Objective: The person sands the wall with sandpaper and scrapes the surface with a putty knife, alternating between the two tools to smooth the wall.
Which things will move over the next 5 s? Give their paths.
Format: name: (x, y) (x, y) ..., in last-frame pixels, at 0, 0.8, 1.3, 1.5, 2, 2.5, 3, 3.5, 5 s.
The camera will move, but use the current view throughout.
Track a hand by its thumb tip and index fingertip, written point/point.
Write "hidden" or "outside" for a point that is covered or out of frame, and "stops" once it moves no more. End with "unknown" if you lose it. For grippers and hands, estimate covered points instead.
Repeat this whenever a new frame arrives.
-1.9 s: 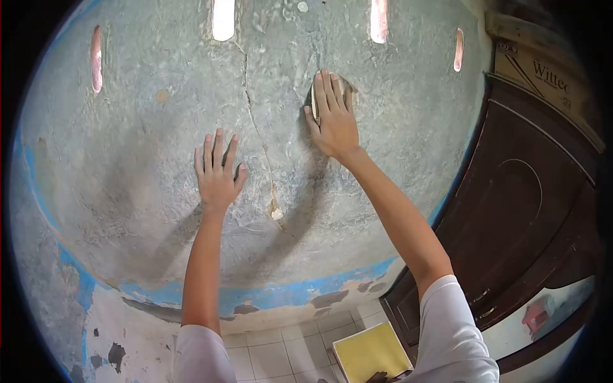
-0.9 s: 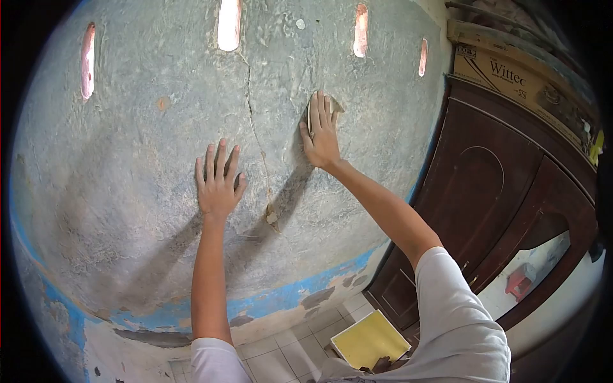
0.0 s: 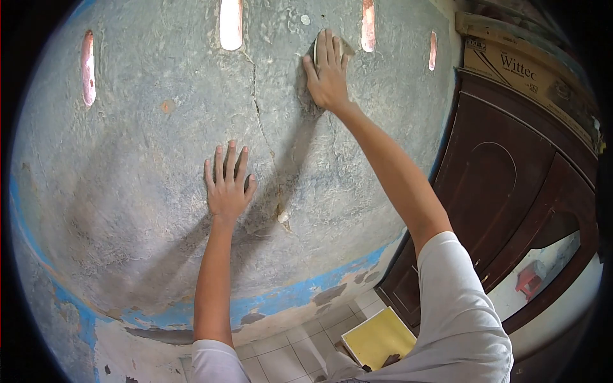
folded sheet of sandpaper: (331, 52) (330, 101) (330, 78) (327, 113) (324, 110) (327, 58) (328, 58) (324, 118) (341, 200)
right hand: (305, 60)/(324, 35) (306, 114)/(321, 84) (306, 90)/(322, 60) (305, 128)/(317, 98) (301, 122)/(315, 94) (302, 64)/(320, 38) (302, 64)/(323, 38) (300, 131)/(317, 102) (320, 206)/(334, 187)

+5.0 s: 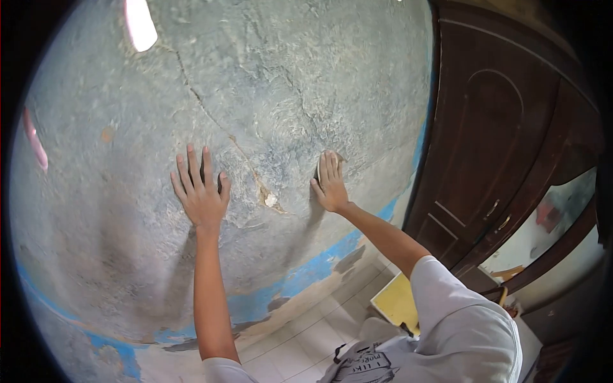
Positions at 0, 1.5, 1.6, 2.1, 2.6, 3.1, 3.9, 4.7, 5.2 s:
folded sheet of sandpaper: (330, 165) (356, 173) (351, 148) (349, 159) (358, 173) (351, 158) (295, 200) (274, 305) (254, 306)
left hand: (218, 171)/(206, 148) (289, 197)/(255, 203) (288, 197)/(254, 204) (287, 198)/(257, 205) (296, 212)/(268, 210) (300, 229)/(270, 226) (228, 263)/(204, 255) (271, 313)/(282, 316) (251, 309)/(257, 303)
right hand: (309, 177)/(320, 152) (339, 175)/(353, 166) (335, 157)/(347, 142) (335, 170)/(341, 154) (346, 180)/(353, 165) (335, 164)/(344, 147) (280, 212)/(294, 190) (273, 296)/(275, 303) (259, 307)/(268, 321)

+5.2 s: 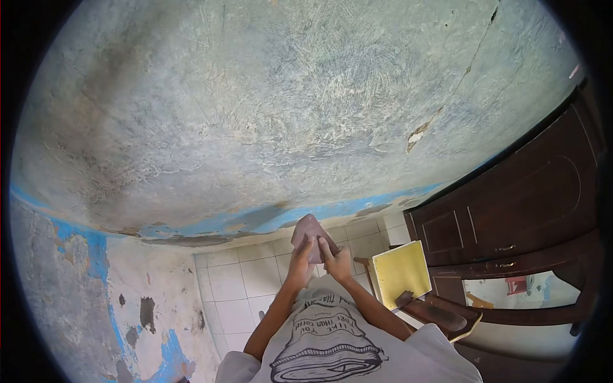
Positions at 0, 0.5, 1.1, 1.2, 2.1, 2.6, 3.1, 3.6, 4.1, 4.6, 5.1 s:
folded sheet of sandpaper: (311, 236) (318, 231) (333, 106) (383, 94) (341, 162) (338, 169) (245, 130) (120, 154) (104, 174) (135, 169) (201, 189)
left hand: (310, 240)/(312, 232) (311, 227)/(315, 218) (363, 131)/(347, 112) (396, 110)/(404, 86) (364, 155)/(342, 140) (363, 163)/(332, 150) (268, 117)/(225, 100) (142, 133)/(111, 118) (124, 157)/(104, 142) (162, 162)/(149, 140) (229, 181)/(217, 166)
right hand: (321, 241)/(322, 259) (322, 247)/(324, 257) (406, 197)/(401, 208) (429, 176)/(419, 184) (421, 171)/(436, 156) (410, 181)/(423, 162) (389, 190)/(401, 168) (335, 218)/(345, 189) (296, 227)/(309, 198) (277, 209)/(299, 177) (301, 214)/(316, 183)

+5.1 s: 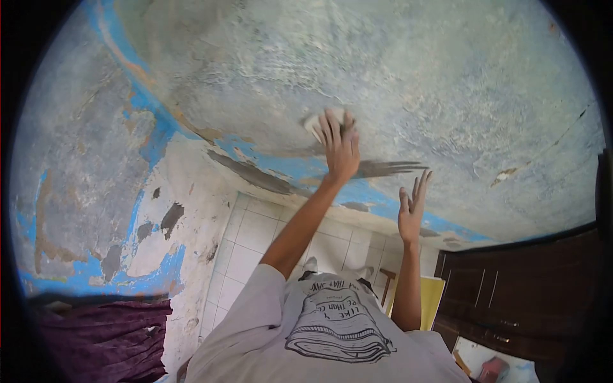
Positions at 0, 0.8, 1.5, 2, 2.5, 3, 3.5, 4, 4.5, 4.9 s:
folded sheet of sandpaper: (328, 125) (435, 106) (479, 130) (438, 154) (417, 176) (396, 192) (414, 200) (430, 205) (437, 246) (434, 231)
left hand: (357, 132)/(353, 115) (464, 127)/(460, 108) (493, 145)/(482, 118) (456, 160)/(429, 146) (427, 174)/(403, 165) (394, 179)/(397, 172) (410, 190)/(413, 185) (425, 199)/(430, 199) (434, 237)/(429, 237) (428, 224)/(425, 224)
right hand: (406, 188)/(427, 170) (483, 210)/(502, 205) (494, 220)/(512, 210) (487, 231)/(504, 220) (490, 221)/(508, 212) (506, 212)/(522, 208) (504, 206)/(516, 204) (503, 213)/(517, 207) (459, 234)/(449, 231) (449, 232)/(441, 224)

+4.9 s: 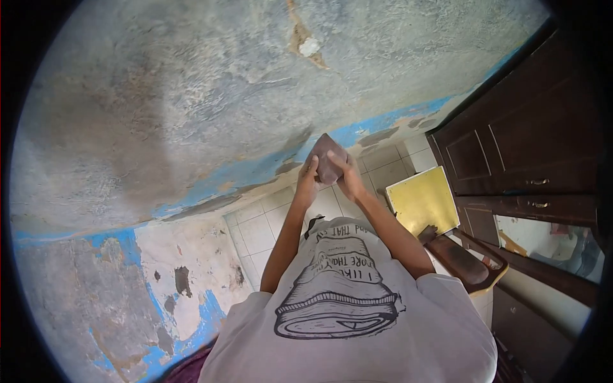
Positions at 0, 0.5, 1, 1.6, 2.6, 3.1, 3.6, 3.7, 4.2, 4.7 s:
folded sheet of sandpaper: (327, 158) (347, 184) (287, 148) (277, 146) (338, 123) (370, 109) (386, 101) (374, 107) (374, 107) (383, 103)
left hand: (314, 156)/(322, 153) (249, 179)/(251, 169) (218, 176)/(190, 162) (225, 168)/(198, 153) (310, 118)/(267, 103) (335, 108)/(288, 101) (340, 110)/(295, 100) stops
right hand: (333, 152)/(327, 146) (351, 179)/(350, 177) (288, 142)/(297, 135) (281, 139)/(289, 132) (352, 113)/(349, 114) (384, 96)/(388, 98) (385, 96)/(391, 97) (375, 100)/(383, 100) (374, 103)/(378, 101) (380, 101)/(385, 98)

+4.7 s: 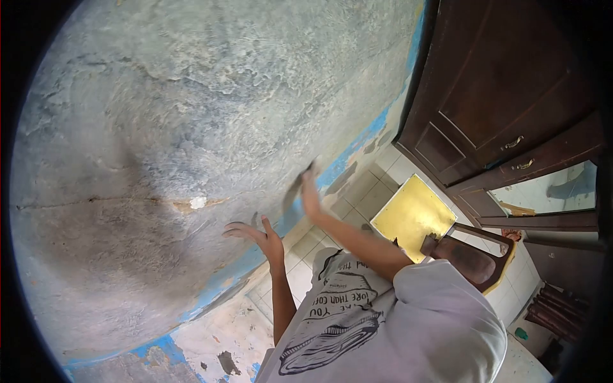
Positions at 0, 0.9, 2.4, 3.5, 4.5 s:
folded sheet of sandpaper: (309, 172) (346, 143) (281, 287) (283, 302) (241, 293)
left hand: (264, 216)/(230, 223) (258, 221)/(227, 231) (268, 291)/(267, 290) (274, 308)/(274, 309) (207, 327)/(208, 320)
right hand: (303, 175)/(312, 163) (347, 128)/(345, 129) (289, 275)/(280, 271) (277, 304)/(277, 297) (238, 293)/(237, 284)

